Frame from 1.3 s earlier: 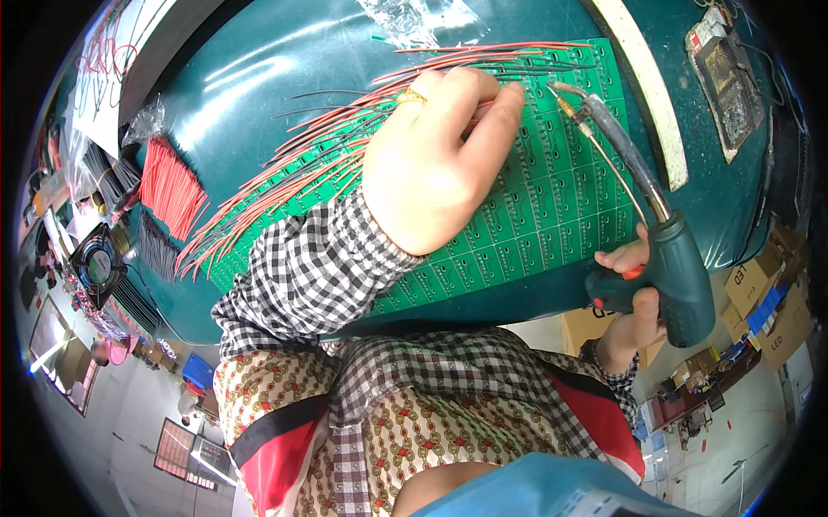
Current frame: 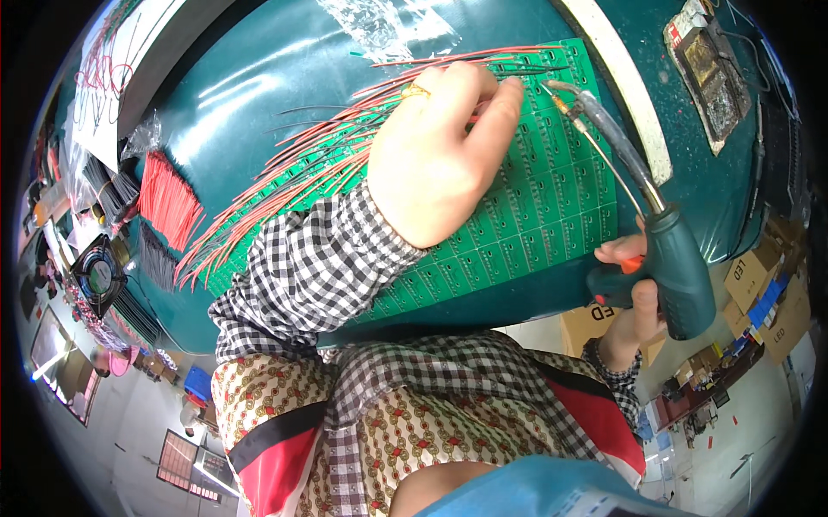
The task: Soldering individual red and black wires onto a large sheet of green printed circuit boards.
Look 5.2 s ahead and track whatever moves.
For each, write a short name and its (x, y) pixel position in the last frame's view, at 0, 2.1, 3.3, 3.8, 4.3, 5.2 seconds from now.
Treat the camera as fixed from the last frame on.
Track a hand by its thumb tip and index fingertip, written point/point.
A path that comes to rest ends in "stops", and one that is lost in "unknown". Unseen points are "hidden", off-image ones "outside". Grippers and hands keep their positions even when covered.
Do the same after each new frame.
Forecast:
teal soldering gun: (669, 246) (665, 247) (688, 231) (689, 230) (691, 221) (707, 246)
small bunch of red wires: (476, 114) (476, 116) (464, 113) hidden hidden (514, 99)
left hand: (480, 118)/(515, 88) (476, 116)/(510, 89) (467, 121)/(521, 98) (443, 81)/(494, 56) (429, 93)/(492, 49) (506, 111)/(541, 85)
right hand: (651, 288)/(644, 218) (642, 286)/(633, 218) (695, 276)/(649, 200) (696, 279)/(651, 200) (701, 269)/(654, 194) (704, 293)/(676, 215)

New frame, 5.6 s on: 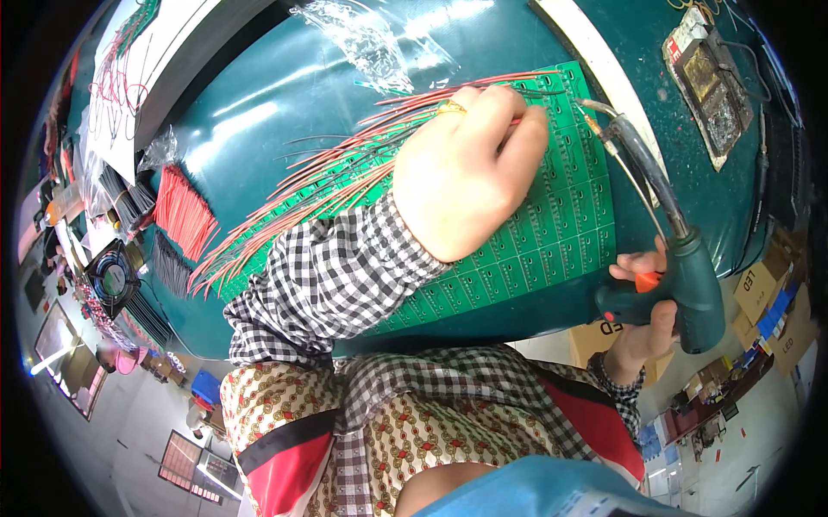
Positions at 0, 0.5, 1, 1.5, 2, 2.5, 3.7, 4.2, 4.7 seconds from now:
teal soldering gun: (686, 265) (671, 262) (666, 260) (674, 263) (712, 266) (701, 265) (683, 257) (679, 256) (693, 263)
left hand: (507, 133)/(535, 114) (511, 135)/(535, 112) (511, 135)/(535, 112) (508, 131)/(537, 112) (517, 122)/(553, 98) (529, 126)/(560, 104) stops
right hand: (674, 309)/(662, 234) (648, 305)/(647, 237) (641, 303)/(638, 237) (654, 308)/(650, 234) (702, 309)/(690, 234) (684, 309)/(665, 241) (660, 296)/(658, 230) (654, 298)/(654, 232) (677, 305)/(667, 233)

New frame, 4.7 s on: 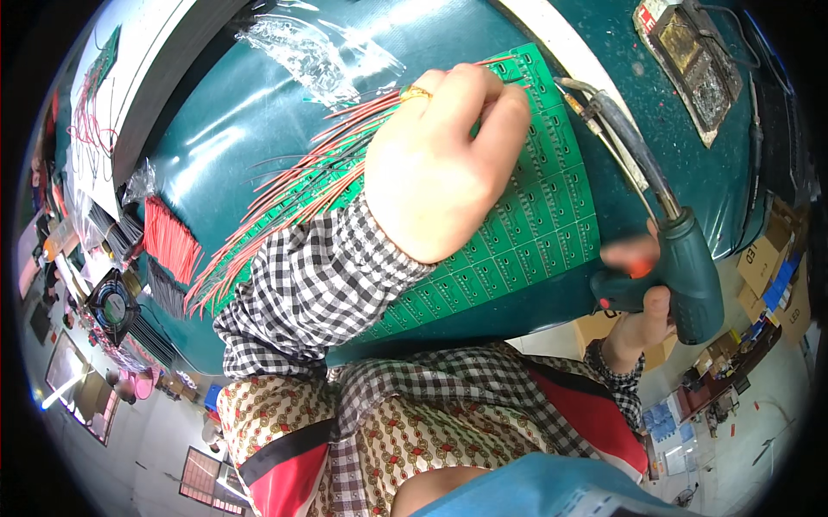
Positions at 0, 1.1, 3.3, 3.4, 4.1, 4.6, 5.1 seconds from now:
teal soldering gun: (682, 248) (688, 265) (668, 230) (670, 232) (692, 260) (685, 241) (675, 249)
left hand: (486, 116)/(516, 93) (446, 81)/(438, 41) (311, 144)/(300, 120) (287, 173)/(280, 155) (166, 201)/(159, 185) (195, 202)/(186, 193) (234, 207)/(208, 194)
right hand: (666, 296)/(652, 218) (695, 299)/(661, 231) (682, 242)/(645, 189) (688, 256)/(656, 202) (703, 285)/(680, 232) (703, 272)/(674, 220) (696, 264)/(661, 213)

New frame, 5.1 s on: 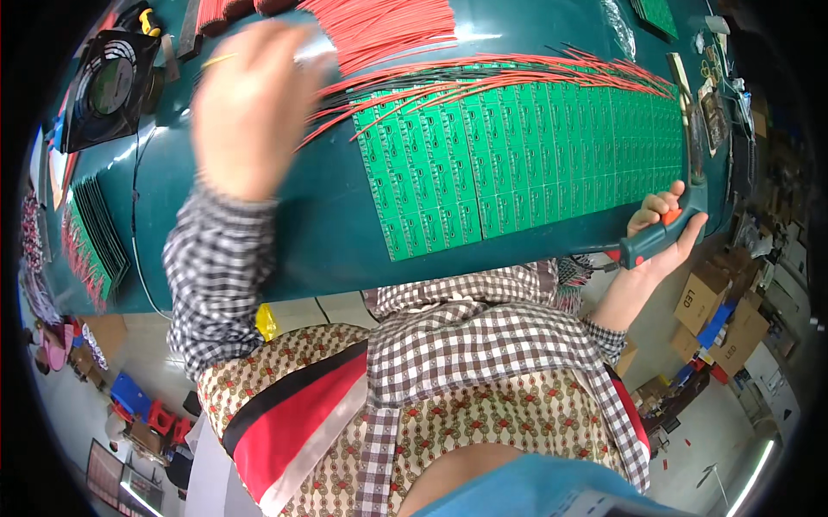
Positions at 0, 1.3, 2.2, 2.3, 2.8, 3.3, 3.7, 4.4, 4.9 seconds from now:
teal soldering gun: (688, 207) (662, 193) (659, 175) (661, 178) (664, 176) (675, 183) (674, 198) (665, 192) (635, 214)
large green circuit board sheet: (533, 153) (533, 153) (533, 153) (533, 153) (514, 168) (509, 175) stops
small bunch of black wires: hidden hidden hidden hidden hidden hidden (240, 95) (327, 147) (342, 167)
left hand: (322, 64)/(313, 30) (557, 62)/(562, 43) (386, 91)/(376, 72) (390, 90)/(379, 75) (456, 283)/(503, 207) (235, 110)/(232, 88) (235, 96)/(233, 86) (299, 205)/(306, 175) (334, 170)/(351, 148)
right hand: (705, 217)/(676, 178) (679, 210)/(641, 174) (677, 190)/(644, 151) (678, 192)/(645, 154) (681, 191)/(648, 155) (691, 206)/(656, 167) (691, 220)/(655, 177) (679, 219)/(640, 175) (633, 254)/(612, 189)

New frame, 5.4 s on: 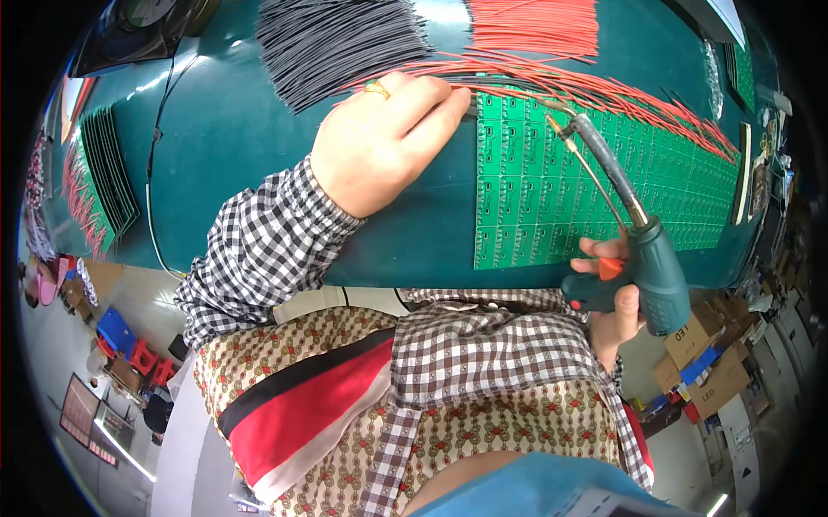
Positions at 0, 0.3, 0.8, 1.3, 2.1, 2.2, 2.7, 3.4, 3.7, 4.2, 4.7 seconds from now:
teal soldering gun: (649, 253) (642, 255) (627, 254) (625, 247) (637, 252) (637, 250) (667, 241) (667, 199) (667, 184) (649, 208) (636, 204)
small bunch of black wires: (446, 110) (440, 117) (443, 120) (445, 121) (450, 125) (451, 122) hidden hidden hidden (459, 75) (467, 86)
left hand: (433, 115)/(466, 95) (441, 123)/(471, 104) (448, 124)/(477, 104) (446, 126)/(476, 105) (443, 134)/(472, 112) (445, 132)/(474, 110) (455, 142)/(452, 132) (354, 93)/(356, 78) (391, 93)/(414, 71) (456, 83)/(483, 65) (457, 94)/(487, 70)
right hand: (632, 294)/(621, 231) (623, 294)/(618, 224) (600, 294)/(592, 243) (598, 286)/(589, 249) (606, 292)/(598, 243) (610, 289)/(603, 233) (669, 284)/(634, 220) (648, 109)/(612, 80) (668, 208)/(635, 159) (638, 237)/(617, 189) (617, 236)/(598, 198)

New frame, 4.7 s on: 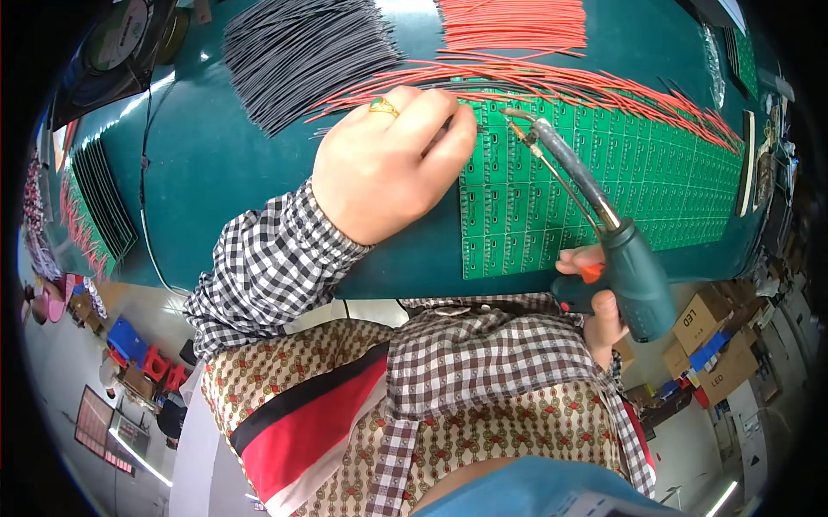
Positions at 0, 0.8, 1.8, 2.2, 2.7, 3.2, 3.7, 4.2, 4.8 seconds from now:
teal soldering gun: (629, 256) (617, 267) (631, 267) (637, 265) (645, 267) (634, 270) (626, 265) (637, 271) (649, 277)
small bunch of black wires: (441, 131) (433, 151) (430, 147) (427, 145) (452, 135) (453, 140) (453, 139) (453, 141) (465, 140)
left hand: (431, 140)/(464, 111) (425, 160)/(458, 130) (420, 153)/(454, 125) (419, 148)/(456, 121) (443, 153)/(483, 115) (439, 147)/(479, 118) (442, 147)/(483, 122) (441, 144)/(481, 122) (452, 142)/(502, 121)
right hand: (603, 298)/(589, 241) (590, 308)/(575, 270) (606, 312)/(603, 234) (615, 310)/(608, 234) (628, 307)/(612, 242) (607, 313)/(591, 265) (599, 305)/(583, 269) (608, 312)/(594, 261) (627, 315)/(618, 243)

